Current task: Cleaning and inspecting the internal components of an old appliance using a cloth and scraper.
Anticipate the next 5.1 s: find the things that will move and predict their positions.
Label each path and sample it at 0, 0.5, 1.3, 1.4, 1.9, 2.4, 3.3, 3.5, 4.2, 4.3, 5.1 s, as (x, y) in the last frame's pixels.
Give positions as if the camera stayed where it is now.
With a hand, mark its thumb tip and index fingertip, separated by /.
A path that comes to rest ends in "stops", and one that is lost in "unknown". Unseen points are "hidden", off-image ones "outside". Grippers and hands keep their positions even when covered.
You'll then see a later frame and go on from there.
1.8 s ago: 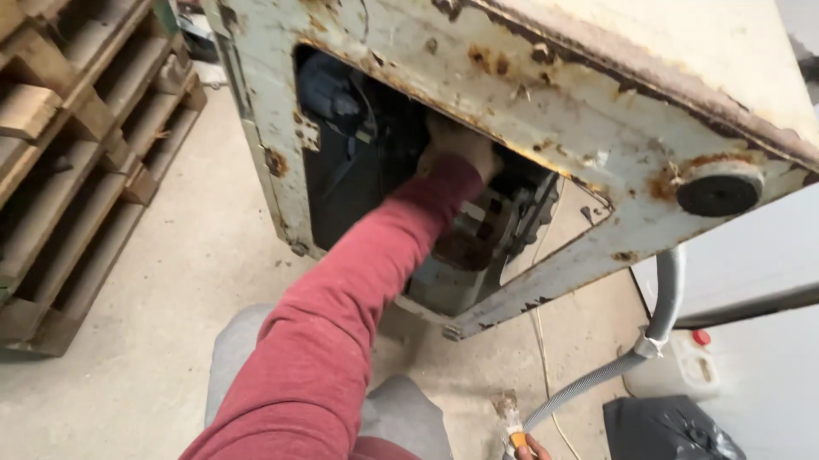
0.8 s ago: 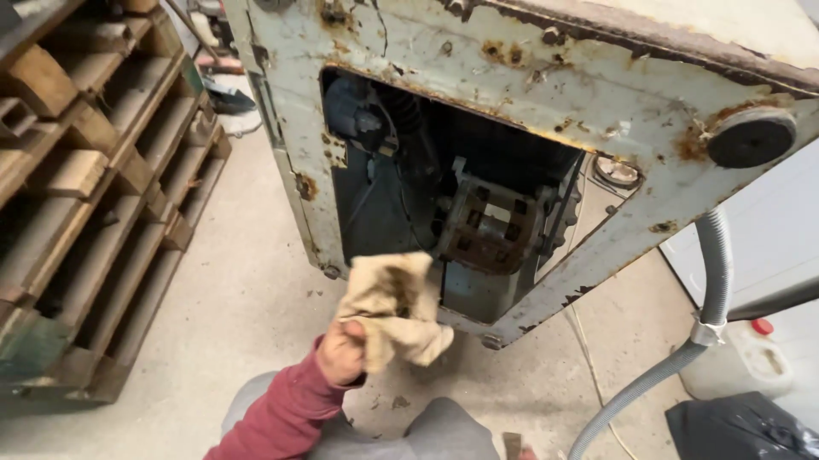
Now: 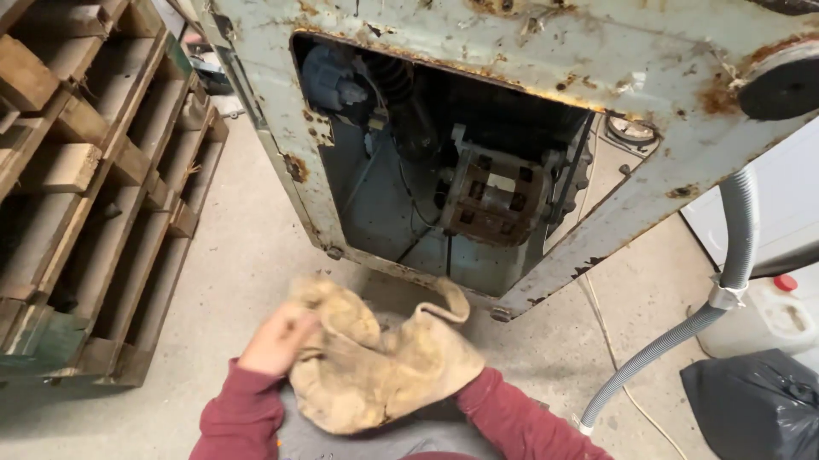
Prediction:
dirty beige cloth: (377, 360) (472, 361) (470, 239) (462, 220) (463, 204) (460, 209) (458, 213) (458, 214) (450, 209) (447, 213) (439, 219)
black rubber hose with clamp: (409, 124) (425, 146) (432, 148) (434, 145) (441, 122) (437, 128) (425, 138) (427, 138) (432, 134) (430, 139) (440, 133)
left hand: (319, 320)/(302, 294) (434, 183)/(395, 137) (402, 190)/(404, 174) (404, 186)/(409, 174) (428, 166)/(422, 158) (430, 163)/(421, 162) (391, 168)/(391, 149) (394, 167)/(393, 152) (399, 167)/(388, 134) (406, 174)/(393, 128) (412, 176)/(392, 133)
right hand: (447, 321)/(429, 299) (448, 362)/(451, 342) (419, 262)/(417, 252) (421, 248)/(420, 240) (471, 264)/(471, 256) (467, 259)/(469, 251) (416, 202)/(425, 191) (412, 204)/(422, 192) (420, 200)/(423, 187) (417, 206)/(420, 196) (404, 219)/(405, 216)

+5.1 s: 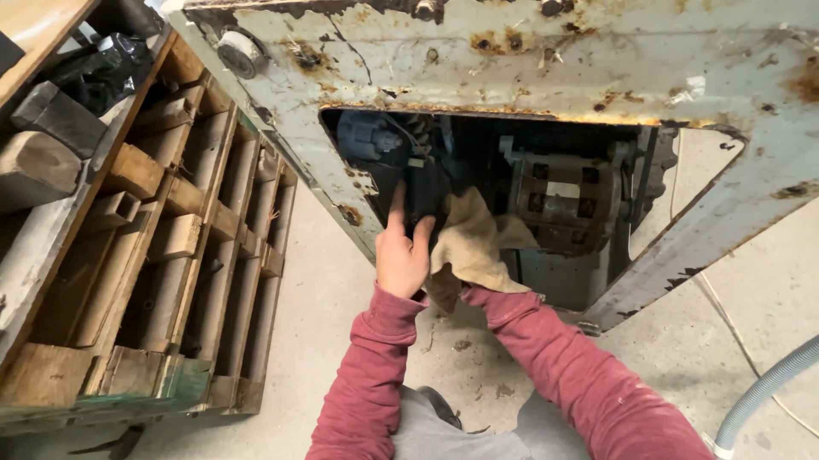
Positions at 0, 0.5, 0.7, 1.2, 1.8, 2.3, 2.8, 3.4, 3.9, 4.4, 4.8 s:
dirty beige cloth: (473, 247) (465, 232) (461, 237) (476, 269) (476, 273) (492, 267) (497, 256) (491, 235) (460, 254) (473, 239) (489, 244)
black rubber hose with clamp: (426, 194) (423, 195) (425, 195) (435, 203) (439, 201) (440, 202) (445, 202) (430, 203) (427, 198) (427, 193) (430, 199)
left hand: (428, 219)/(399, 181) (424, 217)/(399, 183) (424, 219)/(402, 186) (434, 223)/(409, 180) (444, 233)/(434, 192) (443, 228)/(430, 187) (439, 228)/(429, 188) (418, 225)/(412, 189) (413, 219)/(405, 184) (416, 219)/(407, 186) (417, 219)/(411, 187)
right hand: (438, 253)/(438, 249) (432, 217)/(423, 204) (431, 223)/(421, 205) (432, 296)/(430, 268) (435, 263)/(435, 233) (453, 275)/(448, 251) (474, 290)/(470, 275) (446, 239)/(450, 209) (440, 235)/(440, 231) (434, 230)/(435, 215) (426, 223)/(425, 211)

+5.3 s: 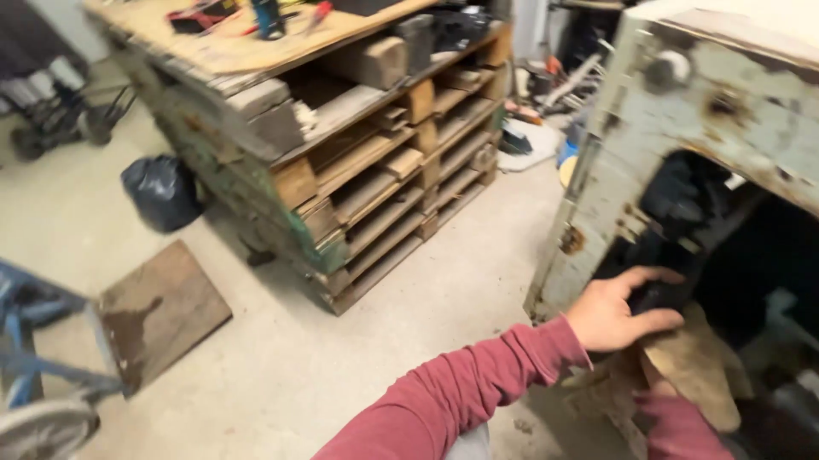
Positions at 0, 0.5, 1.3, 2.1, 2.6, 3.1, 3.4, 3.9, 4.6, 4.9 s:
dirty beige cloth: (691, 364) (659, 372) (638, 376) (600, 387) (612, 395) (634, 402) (659, 386) (640, 383) (642, 380) (651, 376)
black rubber hose with clamp: (665, 275) (657, 260) (663, 273) (652, 287) (663, 291) (651, 307) (659, 298) (666, 302) stops
left hand: (669, 312)/(673, 278) (666, 299)/(662, 268) (659, 304)/(663, 274) (645, 294)/(646, 265) (654, 298)/(660, 270) (641, 304)/(648, 278) (646, 306)/(650, 280) (657, 316)/(657, 287) stops

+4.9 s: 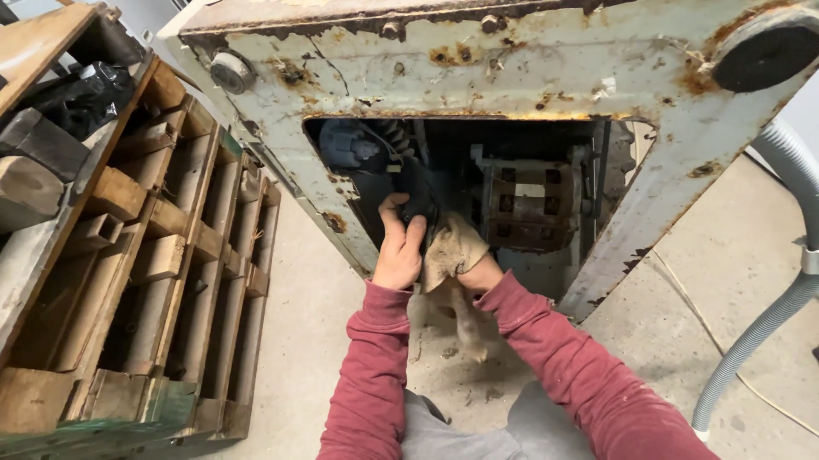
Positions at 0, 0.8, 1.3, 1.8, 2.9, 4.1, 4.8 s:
dirty beige cloth: (453, 262) (450, 273) (450, 267) (451, 277) (450, 267) (454, 276) (448, 282)
right hand: (427, 253)/(423, 228) (446, 238)/(430, 229) (447, 235)/(425, 230) (445, 236)/(425, 230) (441, 251)/(441, 238) (424, 265)/(426, 257) (422, 263)/(425, 241)

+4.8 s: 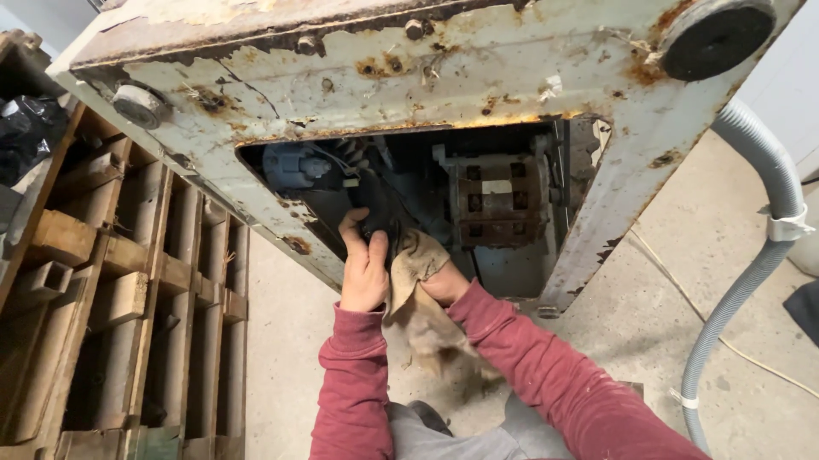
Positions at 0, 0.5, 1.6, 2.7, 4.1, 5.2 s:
dirty beige cloth: (420, 284) (424, 267) (426, 268) (418, 283) (425, 272) (426, 256)
black rubber hose with clamp: (383, 215) (377, 219) (371, 225) (373, 226) (380, 250) (381, 247)
left hand: (377, 233)/(366, 210) (372, 235)/(360, 214) (365, 239)/(355, 217) (372, 249)/(360, 229) (346, 233)/(373, 216) (346, 230)/(370, 210)
right hand: (390, 268)/(390, 245) (405, 249)/(406, 245) (399, 259)/(394, 237) (403, 250)/(393, 233) (406, 270)/(410, 244) (416, 239)/(403, 234)

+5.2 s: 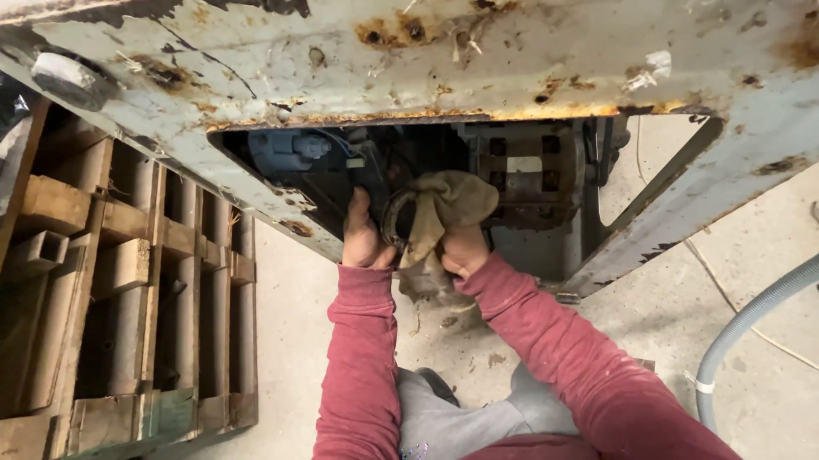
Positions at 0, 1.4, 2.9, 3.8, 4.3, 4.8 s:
dirty beige cloth: (444, 220) (441, 229) (443, 225) (427, 225) (429, 238) (436, 245)
left hand: (358, 189)/(384, 166) (360, 193)/(392, 173) (373, 194)/(396, 176) (361, 201)/(389, 180) (356, 198)/(390, 175) (351, 197)/(386, 181)
right hand: (435, 200)/(420, 194) (429, 204)/(422, 194) (412, 212)/(417, 196) (405, 238)/(402, 215) (412, 203)/(409, 201) (421, 225)/(409, 207)

